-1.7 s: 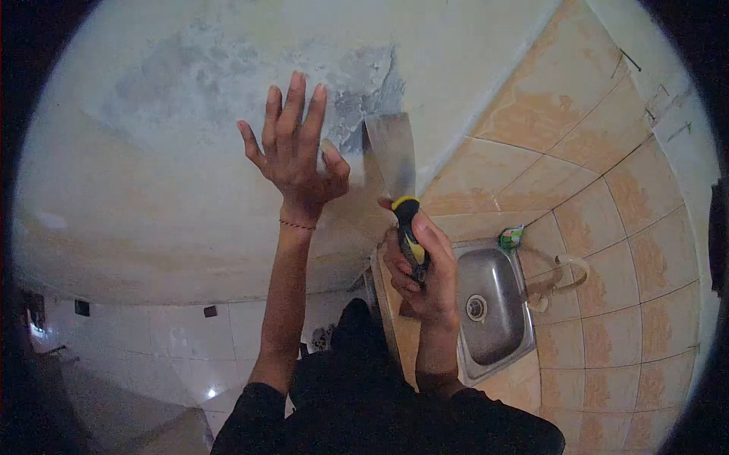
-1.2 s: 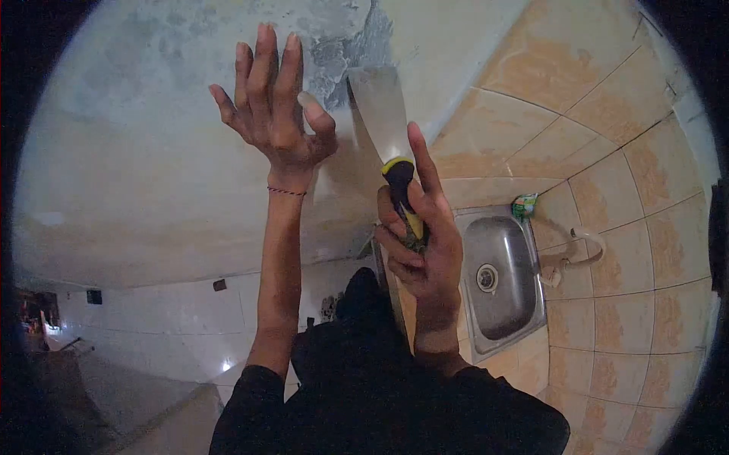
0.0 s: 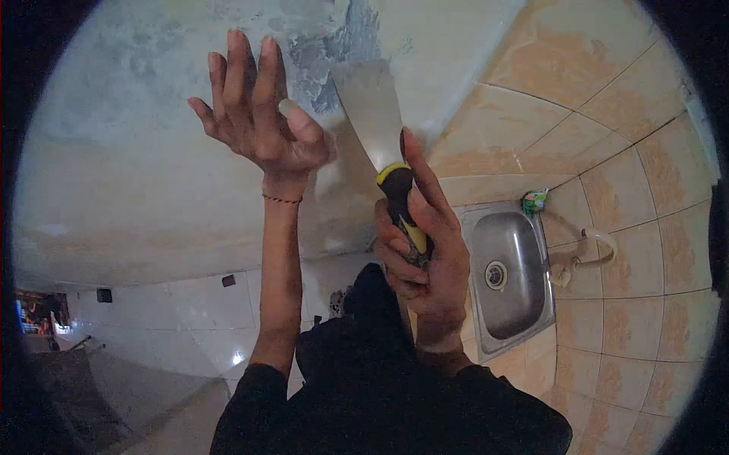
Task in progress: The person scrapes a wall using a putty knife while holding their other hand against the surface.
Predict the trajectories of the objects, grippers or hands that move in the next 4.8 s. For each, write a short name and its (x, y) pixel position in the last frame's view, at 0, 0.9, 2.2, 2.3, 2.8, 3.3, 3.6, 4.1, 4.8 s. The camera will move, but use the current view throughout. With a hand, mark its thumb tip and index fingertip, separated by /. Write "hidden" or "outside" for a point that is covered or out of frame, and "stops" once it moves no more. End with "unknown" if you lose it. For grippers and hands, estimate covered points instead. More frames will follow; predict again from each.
putty knife with black and yellow handle: (390, 163) (393, 163) (390, 167) (388, 164) (385, 156) (386, 154) (387, 147) (389, 150) (385, 165)
right hand: (418, 191)/(400, 141) (427, 190)/(403, 139) (418, 193)/(401, 142) (420, 190)/(402, 140) (419, 187)/(404, 135) (418, 187)/(404, 132) (421, 181)/(404, 127) (422, 181)/(404, 126) (407, 201)/(401, 144)

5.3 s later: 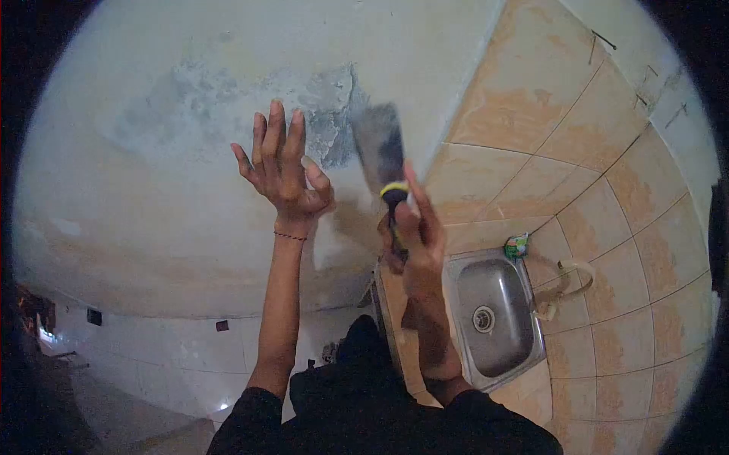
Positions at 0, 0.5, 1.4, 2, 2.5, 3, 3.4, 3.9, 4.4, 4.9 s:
putty knife with black and yellow handle: (392, 184) (385, 197) (371, 202) (377, 205) (381, 197) (381, 201) (377, 204) (377, 197) stops
right hand: (405, 203)/(407, 168) (406, 215)/(394, 185) (394, 216)/(377, 181) (400, 217)/(382, 182) (406, 210)/(384, 174) (407, 213)/(384, 176) (402, 218)/(381, 182) (403, 211)/(382, 178) stops

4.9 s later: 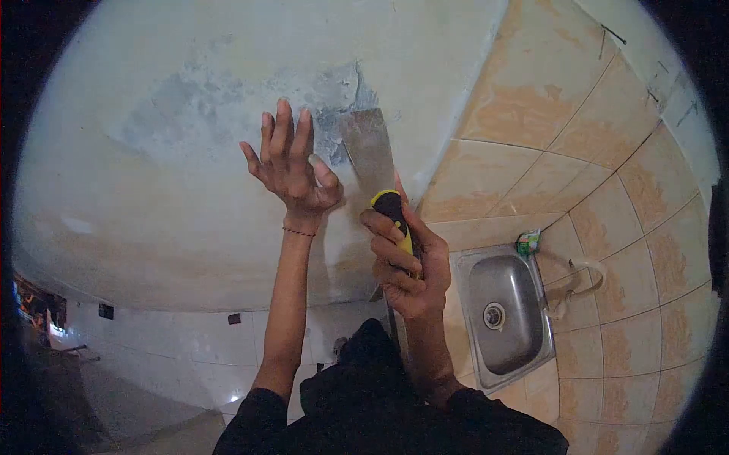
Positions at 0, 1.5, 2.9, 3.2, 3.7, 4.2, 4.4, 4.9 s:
putty knife with black and yellow handle: (384, 192) (422, 209) (414, 199) (408, 198) (405, 201) stops
right hand: (410, 206)/(390, 175) (422, 236)/(432, 190) (421, 215)/(406, 218) (422, 217)/(404, 203) (417, 216)/(411, 187) (410, 218)/(409, 192) (411, 222)/(409, 192) (418, 222)/(412, 192)

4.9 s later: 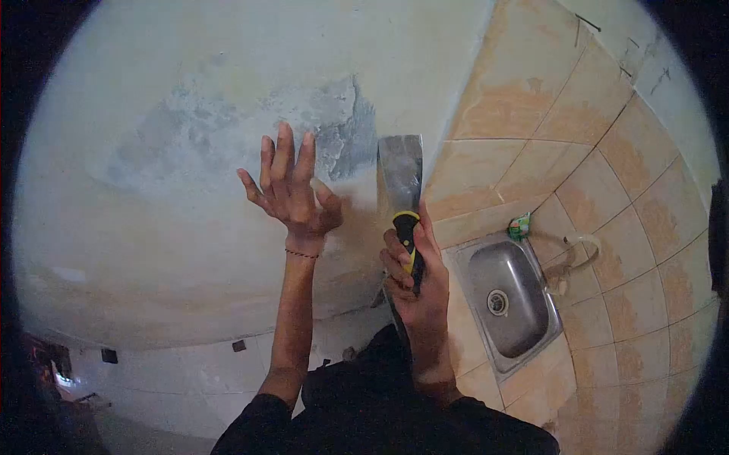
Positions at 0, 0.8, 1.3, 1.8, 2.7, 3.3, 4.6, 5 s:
left hand: (314, 176)/(309, 135) (322, 182)/(309, 131) (318, 177)/(305, 130) (319, 178)/(307, 130) (325, 183)/(308, 133) (319, 183)/(305, 135) (306, 156)/(293, 106) (315, 153)/(304, 103)
right hand: (425, 227)/(413, 198) (434, 222)/(416, 194) (433, 219)/(414, 191) (435, 217)/(415, 188) (430, 218)/(414, 190) (428, 212)/(409, 182) (428, 217)/(413, 188) (432, 216)/(414, 187)

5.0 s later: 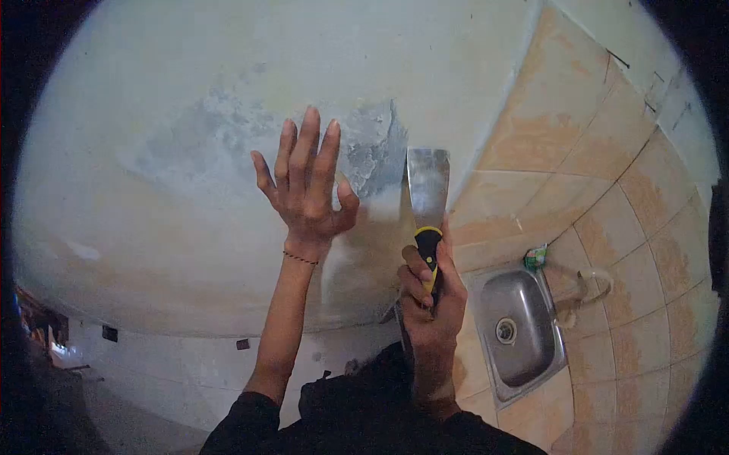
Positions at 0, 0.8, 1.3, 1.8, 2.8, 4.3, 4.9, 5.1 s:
right hand: (449, 244)/(435, 213) (412, 256)/(432, 222) (418, 239)/(435, 208) (453, 238)/(438, 246) (445, 248)/(435, 216) stops

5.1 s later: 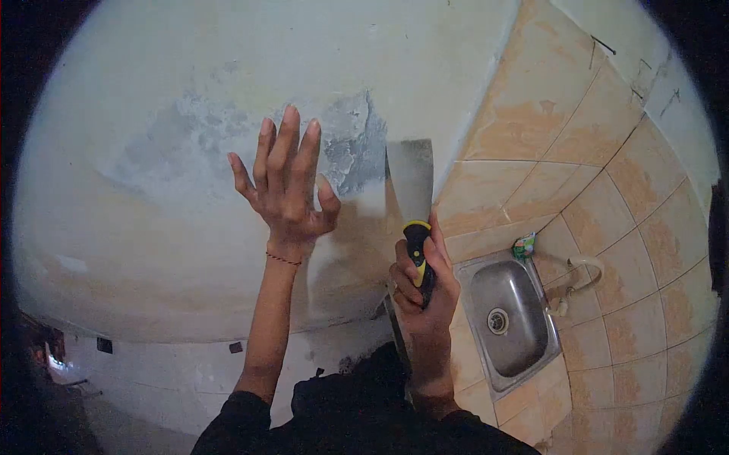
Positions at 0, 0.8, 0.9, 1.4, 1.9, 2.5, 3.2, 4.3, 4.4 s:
putty knife with black and yellow handle: (416, 223) (409, 222) (409, 222) (408, 225) (407, 226) (408, 220) (411, 225) (395, 214) (395, 217)
right hand: (434, 241)/(425, 208) (430, 242)/(419, 209) (430, 241)/(421, 207) (426, 243)/(420, 208) (426, 243)/(418, 208) (428, 237)/(418, 201) (430, 238)/(414, 205) (421, 232)/(398, 198) (421, 234)/(400, 201)

